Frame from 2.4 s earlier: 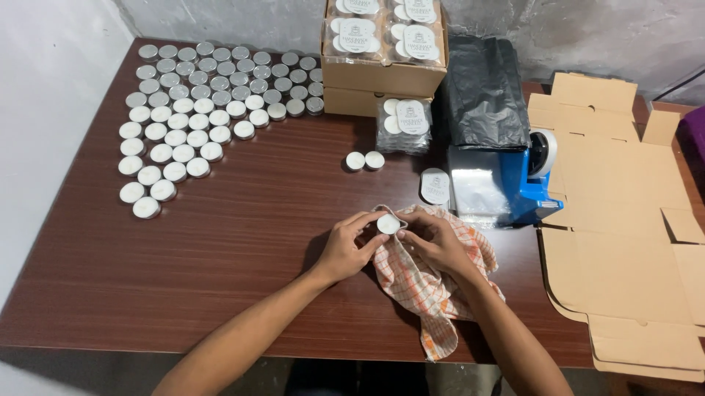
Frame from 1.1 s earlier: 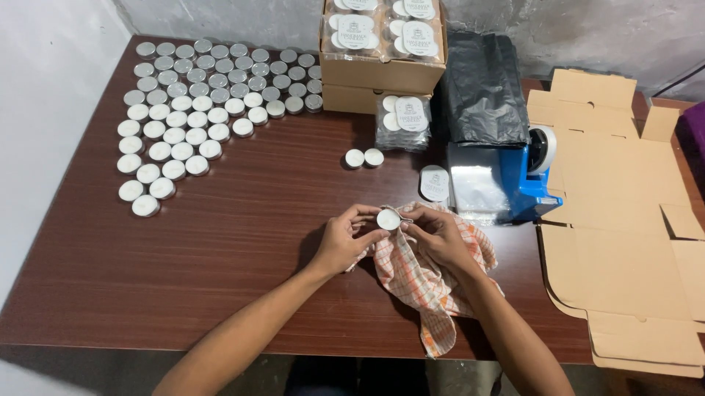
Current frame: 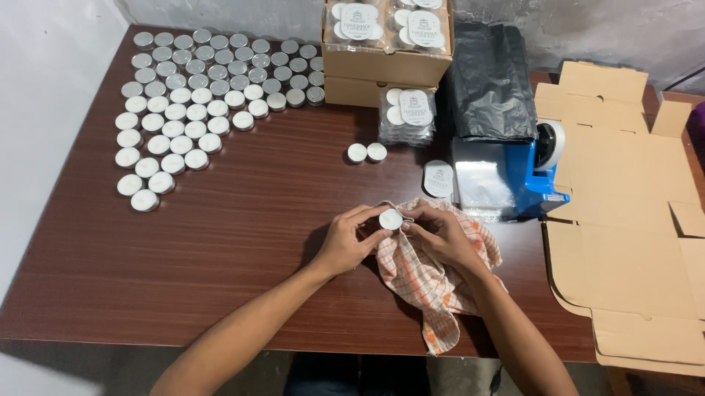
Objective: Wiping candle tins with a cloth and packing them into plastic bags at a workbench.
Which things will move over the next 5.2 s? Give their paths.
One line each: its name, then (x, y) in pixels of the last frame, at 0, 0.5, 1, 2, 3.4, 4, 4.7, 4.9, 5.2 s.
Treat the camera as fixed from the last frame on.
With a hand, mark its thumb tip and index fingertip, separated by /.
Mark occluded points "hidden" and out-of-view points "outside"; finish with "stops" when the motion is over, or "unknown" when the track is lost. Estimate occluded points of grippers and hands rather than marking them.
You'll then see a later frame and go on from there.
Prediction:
white tealight candle tin: (390, 219) (389, 219) (391, 220) (390, 218) (374, 173) stops
left hand: (392, 231)/(392, 206) (389, 231)/(390, 206) (392, 232)/(392, 207) (393, 235)/(392, 208) (377, 220)/(371, 201) (397, 289)/(399, 286) (392, 251)/(389, 237) (376, 249)/(381, 244) (231, 172)/(233, 155)
right hand: (404, 227)/(400, 217) (401, 227)/(398, 214) (402, 230)/(398, 209) (415, 207)/(413, 202) (434, 211)/(432, 199) (429, 207)/(434, 210) (449, 252)/(445, 240) (446, 217)/(437, 203) (418, 230)/(408, 211)

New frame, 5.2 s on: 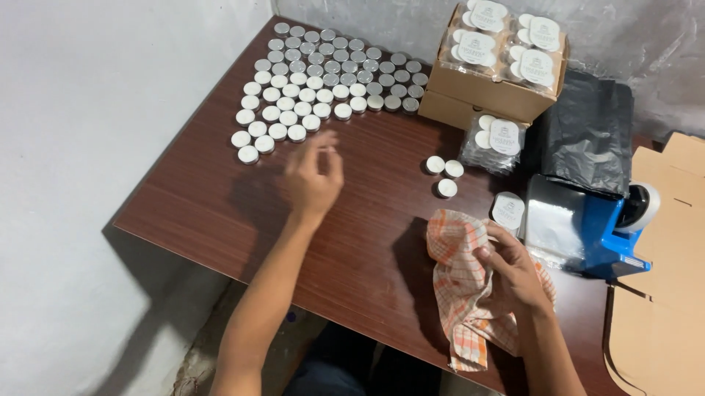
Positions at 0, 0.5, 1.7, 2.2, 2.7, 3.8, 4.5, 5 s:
white tealight candle tin: (248, 155) (248, 153) (455, 228) (456, 230) (455, 228) (453, 228) (454, 231) (457, 226)
orange and white checked cloth: (471, 284) (478, 286) (489, 289) stops
left hand: (330, 148)/(338, 133) (263, 163)/(239, 158) (454, 242)/(454, 215) (457, 243)/(459, 217) (455, 240)/(458, 213) (452, 243)/(449, 217) (452, 243)/(453, 218) (449, 237)/(449, 206)
right hand: (481, 249)/(475, 229) (471, 248)/(464, 234) (463, 244)/(464, 220) (470, 238)/(468, 216) (464, 240)/(461, 218) (466, 244)/(465, 231) (467, 244)/(467, 235) (468, 241)/(468, 229)

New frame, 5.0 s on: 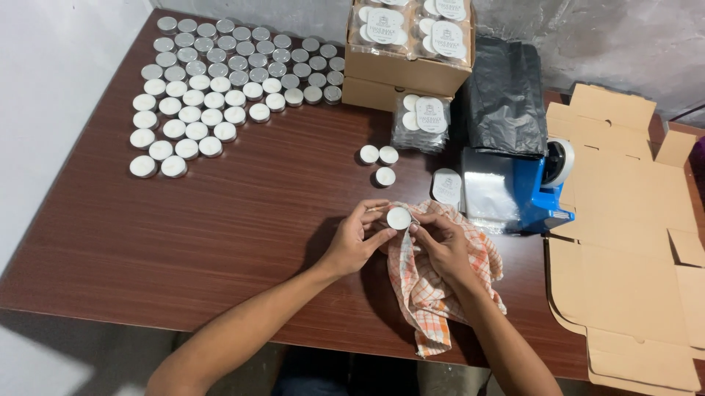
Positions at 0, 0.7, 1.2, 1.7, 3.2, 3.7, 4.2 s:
left hand: (393, 231)/(387, 199) (396, 235)/(398, 210) (394, 236)/(390, 211) (397, 239)/(388, 215) (396, 235)/(395, 210) (395, 235)/(385, 214) (395, 235)/(393, 211)
right hand: (413, 228)/(411, 216) (403, 234)/(403, 215) (410, 229)/(409, 220) (403, 236)/(402, 223) (401, 235)/(399, 219) (404, 233)/(404, 229) (404, 235)/(400, 220)

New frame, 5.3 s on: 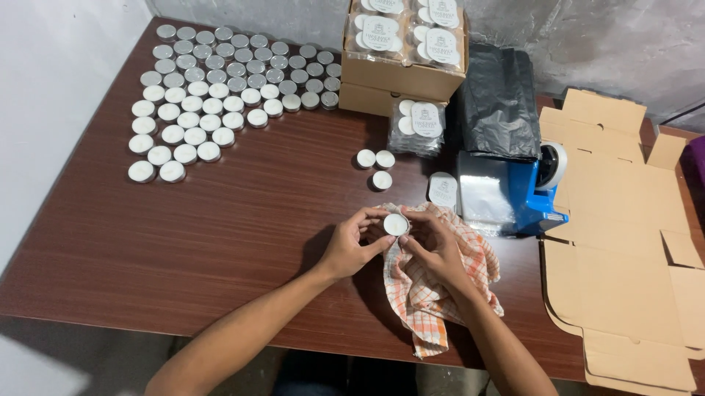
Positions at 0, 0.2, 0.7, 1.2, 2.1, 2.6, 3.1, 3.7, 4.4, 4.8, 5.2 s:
white tealight candle tin: (395, 224) (395, 224) (395, 225) (395, 225) (395, 223) (395, 225) (393, 226) (392, 227) (395, 224) (393, 225) (386, 213)
right hand: (399, 239)/(404, 209) (398, 238)/(398, 213) (399, 238)/(402, 218) (403, 234)/(403, 220) (405, 232)/(403, 218) (401, 236)/(400, 214) (405, 233)/(405, 224) (402, 236)/(401, 226) (405, 233)/(403, 219) (408, 231)/(405, 222) (402, 230)/(404, 231)

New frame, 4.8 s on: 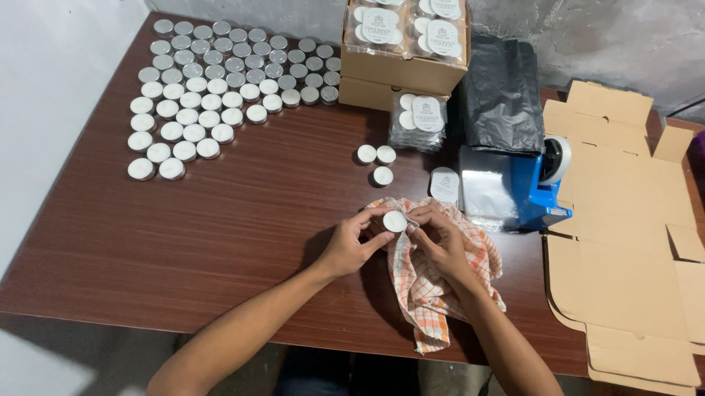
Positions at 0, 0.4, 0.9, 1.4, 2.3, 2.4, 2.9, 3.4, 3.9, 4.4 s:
white tealight candle tin: (394, 221) (387, 209) (362, 179) stops
orange and white checked cloth: (438, 271) (439, 270) (442, 273) (444, 273) (436, 270) (446, 279) (503, 297) (497, 314) stops
clear plastic bag: hidden hidden hidden hidden hidden hidden hidden (485, 197) (477, 205) (390, 246)
left hand: (394, 233)/(395, 206) (386, 223)/(381, 197) (362, 190)/(355, 171) (368, 185)/(353, 161) (350, 180)/(346, 162) (349, 180)/(345, 162) (348, 178)/(345, 162) (345, 177)/(341, 161) (340, 177)/(341, 162) (332, 173)/(335, 161)
right hand: (409, 227)/(406, 218) (404, 226)/(406, 227) (397, 232)/(398, 227) (397, 236)/(406, 234) (399, 299)/(404, 248) (415, 287)/(417, 271) (479, 303)/(487, 282) (489, 224)/(484, 203) (468, 217)/(469, 219) (411, 240)/(437, 220)

